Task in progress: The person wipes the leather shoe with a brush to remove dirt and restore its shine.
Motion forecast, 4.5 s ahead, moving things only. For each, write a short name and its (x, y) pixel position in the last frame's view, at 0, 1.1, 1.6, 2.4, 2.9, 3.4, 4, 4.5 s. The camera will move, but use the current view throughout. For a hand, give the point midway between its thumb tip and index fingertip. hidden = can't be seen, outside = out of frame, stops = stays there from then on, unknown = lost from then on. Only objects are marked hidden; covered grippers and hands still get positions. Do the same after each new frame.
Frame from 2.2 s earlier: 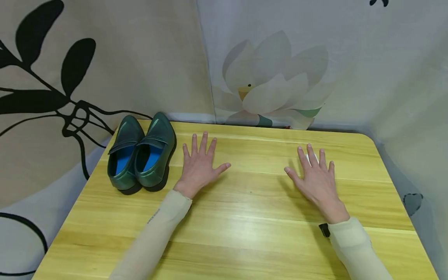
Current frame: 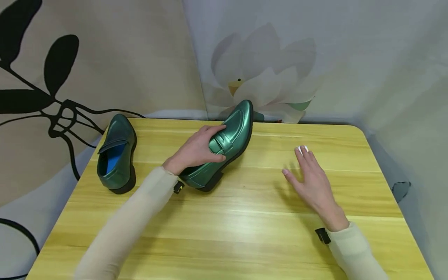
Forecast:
green leather loafer: (223, 148) (242, 161) (243, 164) (241, 165) (243, 163) (246, 161) stops
white and blue shoe brush: (303, 151) (303, 151) (303, 151) (303, 151) (303, 151) (303, 151) (303, 151) (309, 169)
left hand: (222, 142) (242, 156) (243, 157) (211, 151) (216, 153) (220, 154) stops
right hand: (284, 159) (251, 164) (251, 166) (251, 166) (253, 163) (258, 161) (310, 169) (311, 172)

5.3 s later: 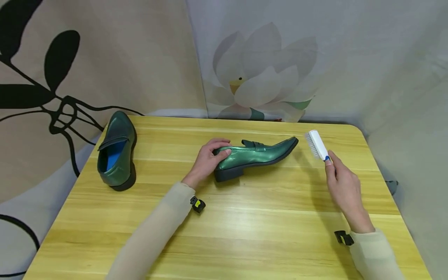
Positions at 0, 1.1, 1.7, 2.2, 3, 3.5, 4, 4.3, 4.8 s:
green leather loafer: (253, 156) (260, 153) (259, 152) (259, 152) (260, 153) (259, 151) (259, 152) (258, 151) (251, 146)
white and blue shoe brush: (326, 156) (277, 160) (256, 167) (270, 161) (277, 166) (267, 173) (263, 176) (273, 174) (294, 159)
right hand: (323, 156) (274, 160) (251, 166) (265, 161) (268, 166) (260, 174) (256, 177) (265, 174) (285, 160)

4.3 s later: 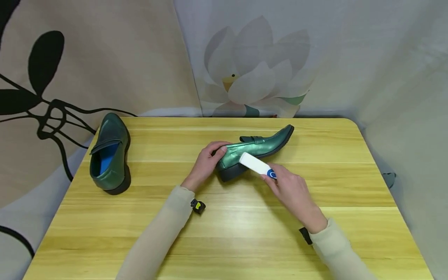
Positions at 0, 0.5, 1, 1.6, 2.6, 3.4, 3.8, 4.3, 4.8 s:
white and blue shoe brush: (269, 172) (289, 156) (256, 163) (249, 160) (271, 154) (285, 153) (283, 153) (260, 171) (277, 165)
right hand: (261, 172) (280, 157) (249, 161) (241, 157) (261, 151) (277, 149) (274, 150) (252, 170) (268, 163)

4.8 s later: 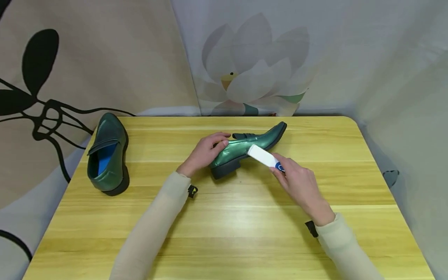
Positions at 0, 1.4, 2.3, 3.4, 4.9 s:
white and blue shoe brush: (277, 164) (259, 171) (278, 167) (265, 162) (283, 145)
right hand: (267, 163) (250, 169) (267, 167) (256, 158) (275, 139)

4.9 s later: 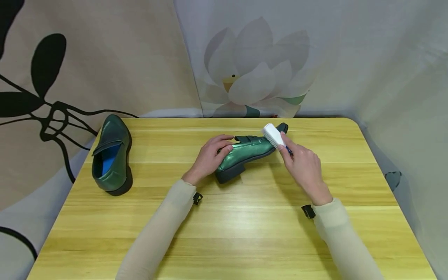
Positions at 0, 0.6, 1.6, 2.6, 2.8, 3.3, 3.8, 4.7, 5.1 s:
white and blue shoe brush: (284, 146) (279, 160) (279, 160) (290, 152) (300, 139) (299, 145) (302, 147) (301, 156) (308, 143)
right hand: (276, 140) (271, 154) (272, 155) (282, 146) (292, 134) (291, 141) (294, 142) (293, 150) (300, 137)

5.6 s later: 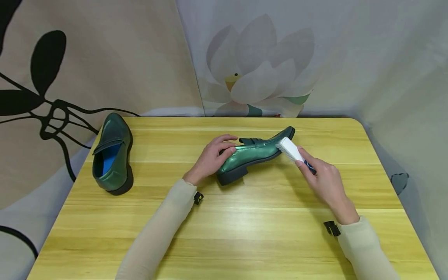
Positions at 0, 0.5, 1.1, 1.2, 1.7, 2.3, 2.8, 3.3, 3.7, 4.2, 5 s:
white and blue shoe brush: (303, 161) (310, 148) (300, 165) (302, 163) (308, 153) (303, 158) (294, 164) (298, 165) (295, 165) (265, 177) (276, 174)
right hand: (295, 156) (302, 142) (292, 159) (294, 158) (299, 147) (294, 153) (286, 159) (289, 160) (285, 160) (255, 173) (268, 169)

